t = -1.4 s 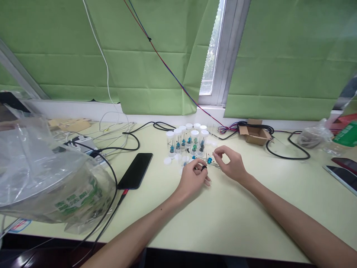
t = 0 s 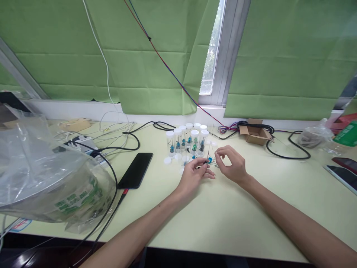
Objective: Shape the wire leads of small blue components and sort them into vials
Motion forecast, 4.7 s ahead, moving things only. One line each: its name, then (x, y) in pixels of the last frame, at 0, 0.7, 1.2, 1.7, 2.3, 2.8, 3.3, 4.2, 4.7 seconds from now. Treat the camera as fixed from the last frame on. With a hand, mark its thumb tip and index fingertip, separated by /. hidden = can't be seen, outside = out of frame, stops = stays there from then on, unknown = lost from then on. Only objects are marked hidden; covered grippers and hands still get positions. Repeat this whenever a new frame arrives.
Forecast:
small black component with wire leads: (205, 162) (205, 162) (205, 160) (204, 164) (206, 170) (208, 171) (206, 171) (208, 174) hidden
left hand: (211, 163)/(209, 161) (210, 162)/(208, 161) (210, 163)/(209, 160) (212, 165)/(210, 164) (212, 162)/(211, 167) (213, 163)/(212, 169) (212, 162)/(210, 170) (213, 166)/(213, 172) (212, 165)/(213, 171)
right hand: (218, 155)/(217, 157) (215, 158)/(214, 160) (215, 157)/(214, 160) (214, 156)/(214, 159) (213, 160)/(212, 160) (212, 160)/(211, 160) (214, 159)/(212, 159) (209, 168)/(205, 165) (210, 172)/(200, 171)

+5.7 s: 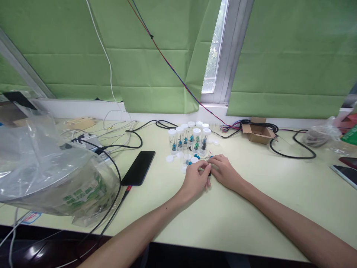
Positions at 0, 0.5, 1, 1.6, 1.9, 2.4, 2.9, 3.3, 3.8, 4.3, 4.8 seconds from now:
small black component with wire leads: hidden (210, 172) (214, 187) (215, 189) (215, 189) (220, 195) (221, 196) (221, 196) (221, 196) (221, 197) (212, 183)
left hand: (213, 164)/(214, 172) (214, 165)/(215, 172) (225, 185)/(226, 191) (226, 186)/(229, 191) (226, 186)/(229, 190) (232, 195)/(236, 197) (231, 196)/(238, 196) (232, 196)/(238, 196) (232, 197)/(235, 198) (232, 197)/(240, 196) (224, 180)/(225, 185)
right hand: (210, 167)/(207, 166) (212, 164)/(207, 160) (214, 163)/(208, 158) (210, 167)/(204, 166) (210, 167)/(206, 166) (201, 178)/(193, 174) (198, 179)/(192, 176) (200, 177)/(196, 179) (198, 177)/(199, 180) (197, 179)/(199, 182) (206, 169)/(206, 170)

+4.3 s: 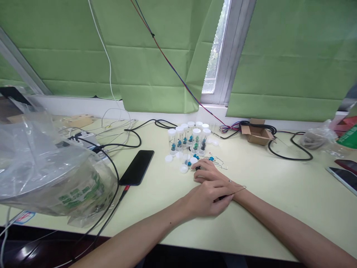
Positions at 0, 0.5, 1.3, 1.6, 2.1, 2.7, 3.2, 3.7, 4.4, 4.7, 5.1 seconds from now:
small black component with wire leads: (220, 198) (211, 183) (204, 168) (204, 168) (207, 171) (207, 171) (206, 169) (206, 171) stops
left hand: (231, 198)/(239, 197) (223, 180)/(224, 186) (208, 158)/(206, 166) (208, 158)/(206, 166) (211, 161)/(208, 169) (208, 163)/(208, 169) (208, 159)/(207, 168) (209, 160)/(206, 170) (210, 160)/(208, 169) (209, 160)/(208, 169) (208, 162)/(209, 168)
right hand: (196, 179)/(198, 182) (205, 169)/(205, 170) (212, 159)/(213, 164) (209, 162)/(210, 167) (209, 163)/(210, 168) (208, 164)/(208, 169) (208, 163)/(207, 166) (214, 160)/(214, 163) (213, 165)/(212, 168) (213, 160)/(213, 165) (209, 164)/(209, 168)

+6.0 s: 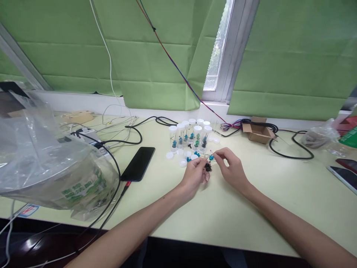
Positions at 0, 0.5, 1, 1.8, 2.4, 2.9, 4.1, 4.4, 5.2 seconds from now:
small black component with wire leads: (208, 167) (207, 167) (207, 167) (207, 166) (209, 167) (209, 167) (211, 172) stops
left hand: (209, 156)/(209, 165) (208, 156)/(208, 166) (209, 156)/(209, 165) (210, 156)/(208, 165) (212, 157)/(210, 166) (211, 157)/(210, 167) (215, 161)/(213, 172) (218, 162)/(216, 172) (218, 162)/(217, 172)

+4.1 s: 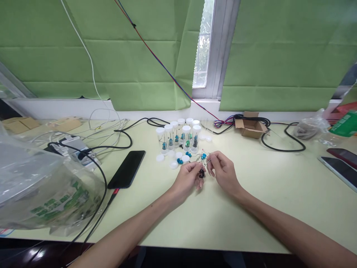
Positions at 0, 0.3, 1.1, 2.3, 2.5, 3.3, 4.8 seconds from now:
right hand: (211, 154)/(209, 162) (208, 154)/(208, 163) (207, 155)/(207, 164) (207, 158)/(206, 165) (208, 159)/(206, 166) (208, 163)/(205, 169) (204, 159)/(204, 162)

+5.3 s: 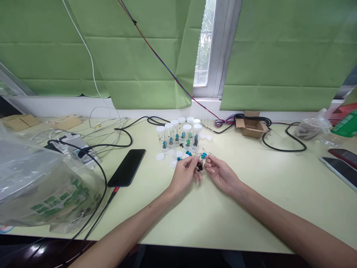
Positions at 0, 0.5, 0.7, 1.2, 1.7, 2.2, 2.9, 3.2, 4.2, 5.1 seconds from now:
left hand: (201, 156)/(202, 165) (209, 163)/(206, 163) (209, 164)/(203, 165) (208, 165)/(203, 167) (209, 166)/(206, 163) (207, 165)/(203, 164) stops
right hand: (207, 154)/(209, 159) (210, 152)/(211, 156) (209, 152)/(211, 157) (208, 153)/(210, 158) (210, 153)/(211, 157) (210, 153)/(209, 159) (209, 154)/(208, 159) (209, 154)/(208, 159) (209, 154)/(206, 155) (209, 155)/(207, 151)

